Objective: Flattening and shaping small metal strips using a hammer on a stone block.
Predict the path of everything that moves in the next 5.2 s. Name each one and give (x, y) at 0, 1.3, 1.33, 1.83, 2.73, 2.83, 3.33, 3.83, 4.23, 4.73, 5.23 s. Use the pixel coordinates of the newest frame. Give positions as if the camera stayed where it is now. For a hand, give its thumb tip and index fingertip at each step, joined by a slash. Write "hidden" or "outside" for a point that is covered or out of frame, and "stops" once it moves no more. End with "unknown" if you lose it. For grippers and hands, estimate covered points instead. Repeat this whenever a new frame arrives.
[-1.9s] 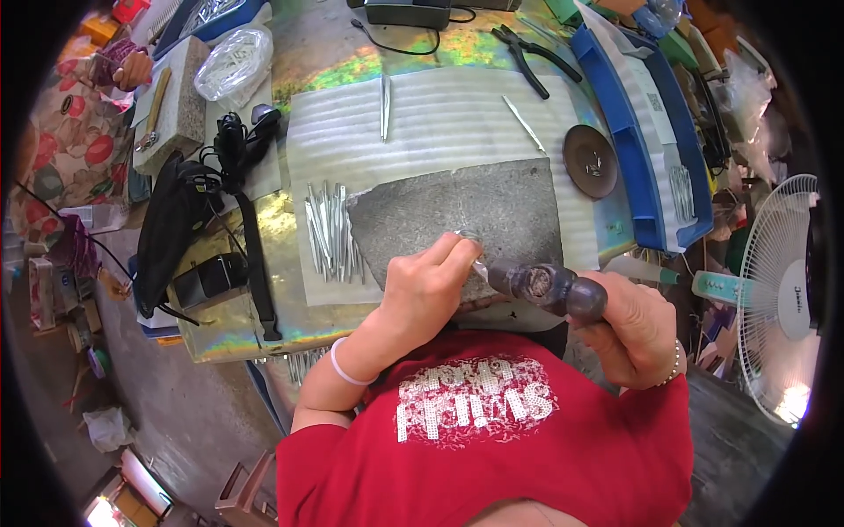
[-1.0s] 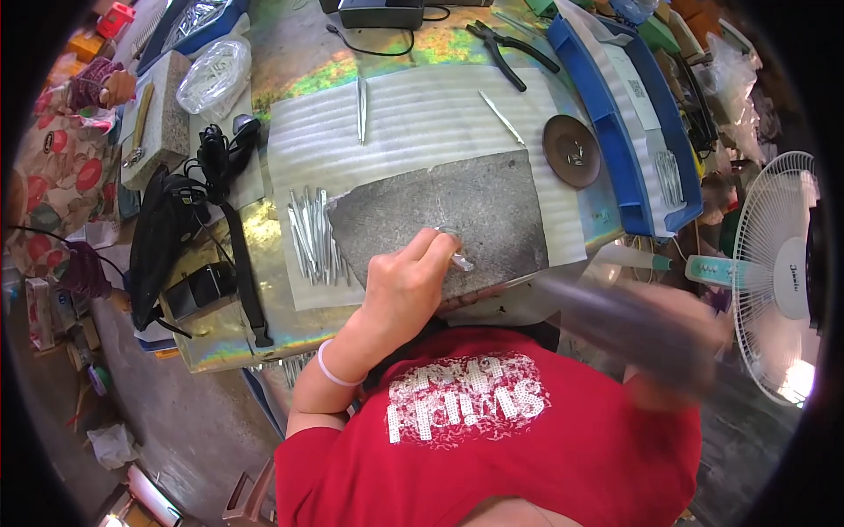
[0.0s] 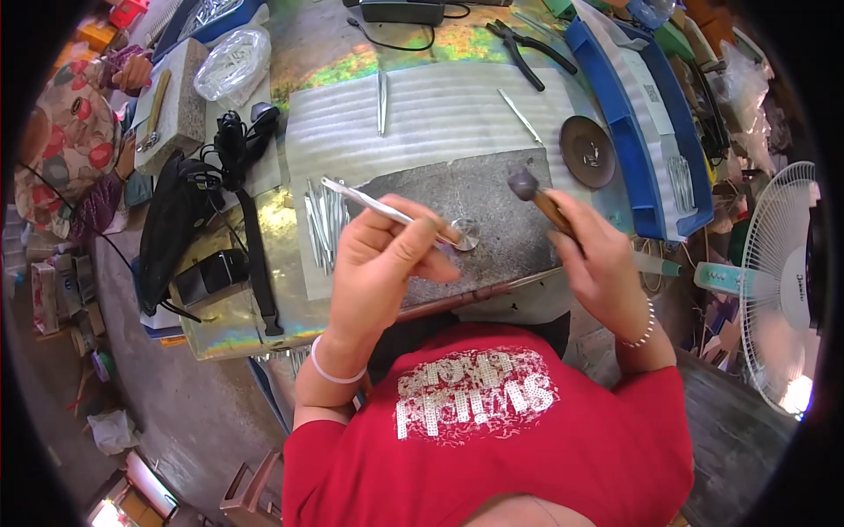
ball-peen hammer with wooden handle: (543, 202) (482, 201) stops
slim silver metal strip: (385, 211) (418, 252) (416, 242) (459, 257) (466, 278) (467, 280) (470, 291) (472, 302) (479, 297) (408, 251) (403, 227)
silver compass leg with pointed tip: (520, 116) (518, 88) (529, 113) (476, 255) (482, 255) (480, 246) (476, 291) (481, 300) (488, 296) (543, 112) (515, 109)
left hand: (423, 222)/(436, 224) (424, 248)/(416, 207) (426, 250)/(424, 217) (456, 269)/(458, 253) (471, 287)/(469, 276) (471, 283)/(467, 280) (484, 267)/(468, 266) (499, 278)/(473, 278) (507, 277)/(481, 277) (427, 265)/(412, 248) (443, 245)/(438, 234)
right hand: (559, 239)/(553, 193) (523, 100)/(521, 91) (526, 111)/(522, 104) (481, 257)/(483, 246) (474, 269)/(483, 258) (474, 258)/(484, 255) (473, 220)/(480, 234) (488, 231)/(490, 244) (499, 226)/(499, 241) (516, 68)/(525, 73) (531, 238)/(537, 196)

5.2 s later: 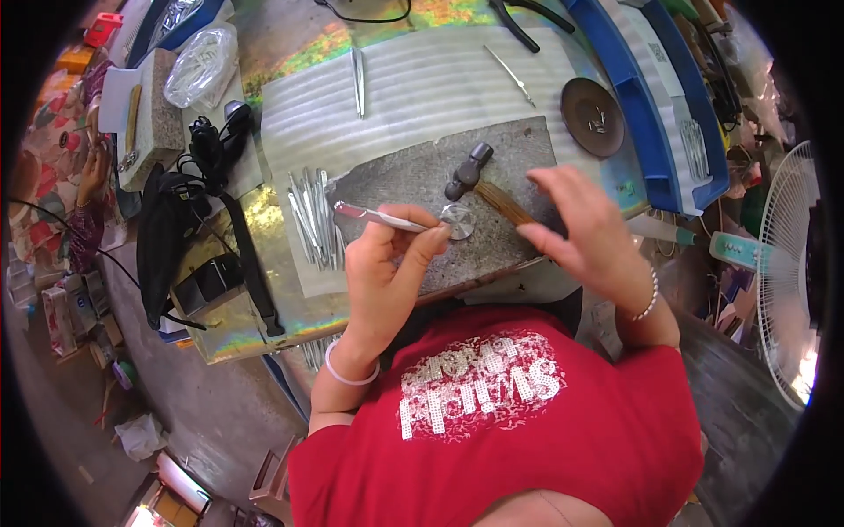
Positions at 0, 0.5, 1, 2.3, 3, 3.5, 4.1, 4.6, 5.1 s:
ball-peen hammer with wooden handle: (493, 195) (495, 192) (528, 196) (527, 277) (500, 177) stops
slim silver metal strip: (389, 220) (404, 220) (419, 229) (470, 241) (342, 206) (357, 237) (461, 233) (457, 264) (452, 295)
silver compass leg with pointed tip: (509, 75) (509, 75) (509, 75) (509, 75) (509, 75) (498, 51) (488, 241) (467, 242) (457, 251)
left hand: (435, 236)/(428, 225) (443, 228)/(438, 222) (443, 232)/(445, 226) (450, 241)/(461, 235) (377, 213)/(389, 207) (387, 239)/(398, 233) (457, 256)/(447, 225) (457, 274)/(450, 256) (459, 270)/(451, 269)
right hand: (533, 222)/(537, 175) (530, 234)/(524, 191) (533, 242)/(531, 204) (586, 328)/(575, 267) (538, 208)/(531, 167) (502, 61)/(505, 49) (482, 255)/(482, 243) (458, 262)/(466, 242) (458, 236)/(473, 242)

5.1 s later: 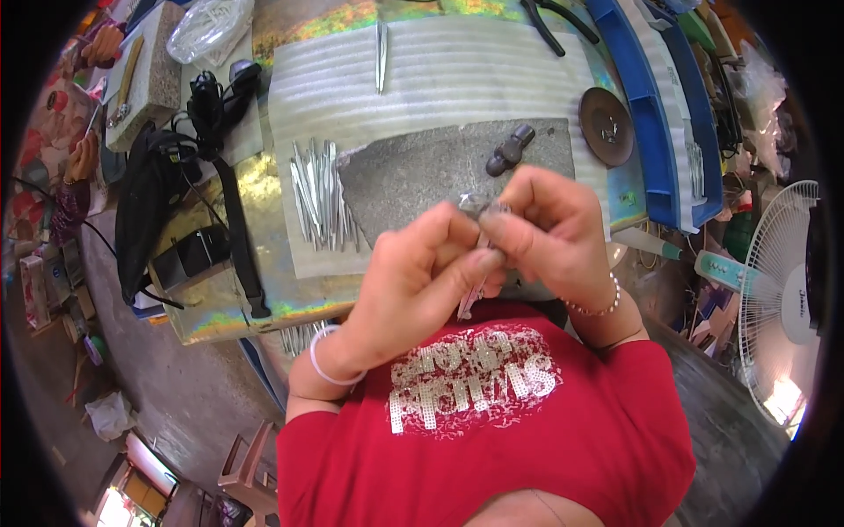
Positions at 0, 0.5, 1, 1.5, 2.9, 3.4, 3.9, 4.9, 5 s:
ball-peen hammer with wooden handle: (512, 153) (512, 153) (512, 153) (512, 153) (512, 153) (531, 173) (542, 200) (500, 278) (499, 273)
slim silver metal strip: (473, 283) (484, 274) (496, 301) (496, 311) (393, 238) (422, 198) (417, 198) (484, 234) (484, 234)
silver compass leg with pointed tip: (488, 237) (491, 276) (505, 299) (503, 309) (521, 51) (529, 58) stops
left hand: (483, 258)/(474, 255) (507, 243)/(483, 245) (533, 281)/(496, 276) (523, 296)/(499, 285) (423, 242)/(416, 237) (454, 211)/(450, 199) (453, 207)/(449, 199) (472, 244)/(489, 222) (471, 245)/(489, 223)
right hand: (492, 221)/(504, 229) (501, 193)/(509, 211) (527, 219)/(531, 241) (526, 235)/(524, 250) (537, 72)/(544, 59) (554, 222)/(558, 182) (558, 237)/(556, 203) (515, 282)/(516, 246) (514, 280)/(513, 249)

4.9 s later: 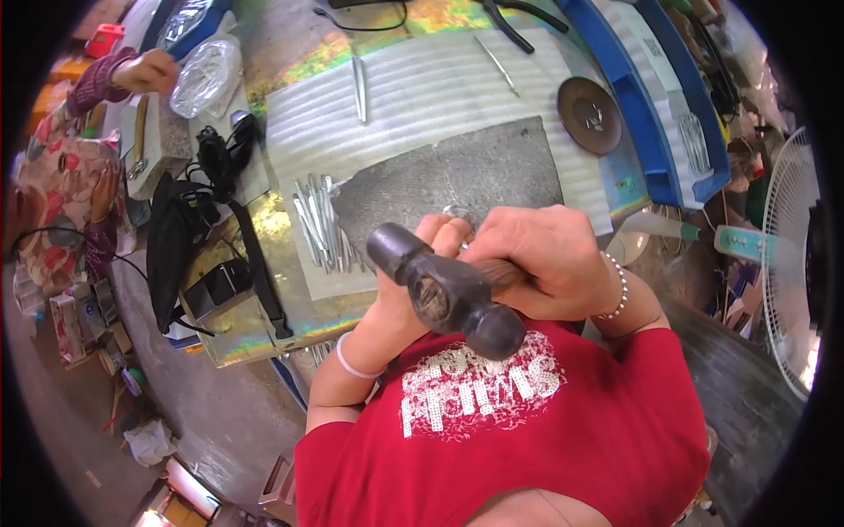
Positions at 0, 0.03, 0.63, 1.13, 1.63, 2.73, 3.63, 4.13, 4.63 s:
ball-peen hammer with wooden handle: (455, 287) (455, 282) (513, 266) (562, 206) (506, 178) stops
slim silver metal strip: (466, 246) (466, 246) (466, 241) (397, 229) (421, 243) (449, 289) (440, 284) (437, 291) (372, 252)
left hand: (457, 257)/(468, 234) (456, 257)/(468, 235) (454, 245)/(456, 232) (447, 246)/(446, 240) (429, 238)/(436, 238) (458, 303)/(457, 285) (448, 288)/(454, 275) (442, 292)/(446, 276) (332, 267)/(344, 242)
right hand: (476, 289)/(466, 256) (475, 287)/(465, 259) (564, 309)/(544, 257) (589, 257)/(585, 201) (473, 277)/(465, 237) (444, 268)/(447, 266) (427, 255)/(424, 258) (420, 259)/(418, 261) (439, 243)/(429, 228)

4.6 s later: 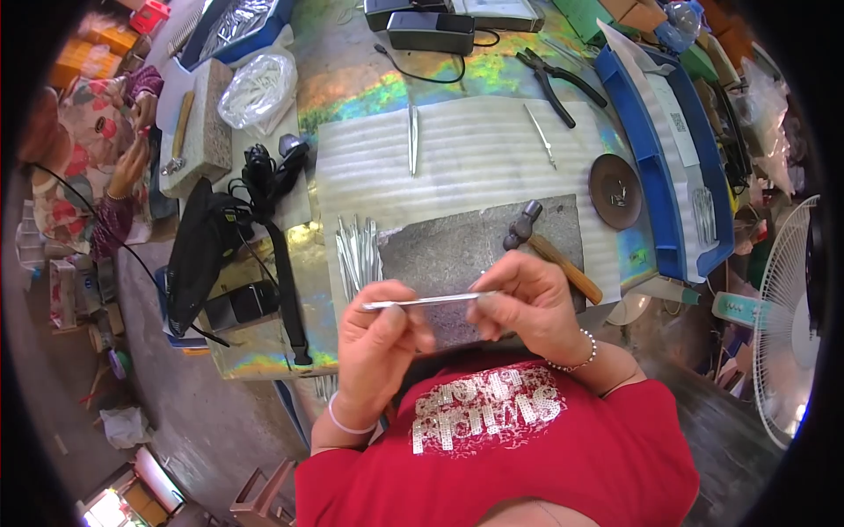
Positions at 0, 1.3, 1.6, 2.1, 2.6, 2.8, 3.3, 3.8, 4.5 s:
ball-peen hammer with wooden handle: (546, 250) (534, 234) (540, 240) (580, 253) (642, 195) (620, 188) (607, 183) (685, 200) (576, 248)
slim silver metal strip: (422, 300) (416, 140) stops
slim silver metal strip: hidden hidden (343, 250) (322, 283) (411, 302) (422, 300) (421, 297) (412, 298) (450, 290)
left hand: (389, 310)/(401, 288) (339, 259)/(333, 237) (333, 259)/(326, 232) (316, 279)/(316, 257) (422, 303)/(423, 287) (432, 301)/(435, 287) (436, 300)/(441, 288) (438, 309)/(433, 296) (466, 303)/(475, 296)
right hand: (486, 303)/(478, 287) (554, 269)/(548, 234) (559, 270)/(552, 233) (571, 278)/(575, 260) (635, 204)/(635, 197) (619, 199)/(624, 200) (613, 203)/(619, 202) (665, 210)/(667, 212) (549, 294)/(547, 291)

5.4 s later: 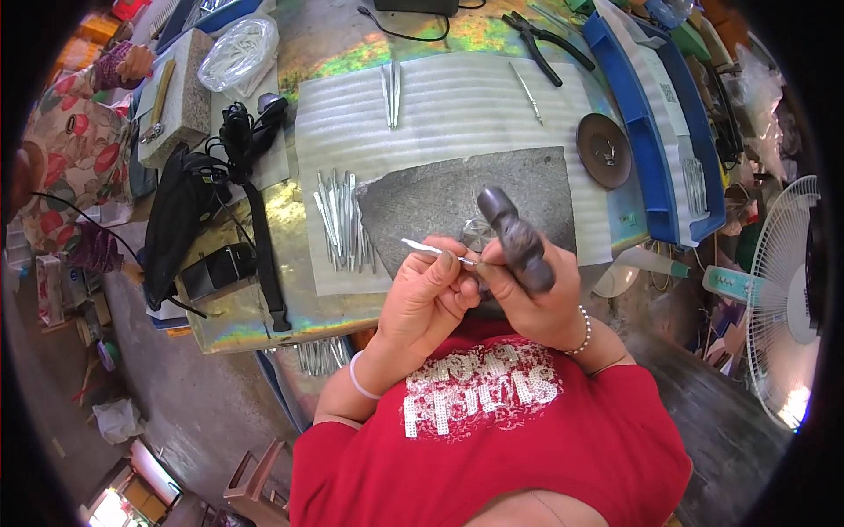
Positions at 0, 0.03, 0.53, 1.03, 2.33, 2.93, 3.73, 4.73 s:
ball-peen hammer with wooden handle: (517, 241) (510, 250) (503, 225) (522, 209) (496, 294) (560, 293) (574, 265) (585, 234)
slim silver metal strip: (435, 252) (433, 252) (387, 249) (421, 244) (486, 263) (487, 263) (491, 258) (411, 215)
tiny metal pin: (472, 262) (474, 262) (442, 261) hidden hidden hidden hidden hidden
left hand: (436, 252)/(455, 247) (436, 252)/(454, 247) (404, 254)/(413, 249) (457, 247)/(462, 241) (481, 267)/(486, 248) (470, 257)/(481, 247) (469, 253)/(480, 248) (461, 236)/(468, 241)
right hand: (481, 269)/(492, 244) (482, 272)/(493, 246) (496, 259)/(503, 207) (520, 242)/(520, 208) (508, 300)/(508, 273) (582, 330)/(584, 281) (598, 318)/(599, 263) (594, 270)/(598, 222)

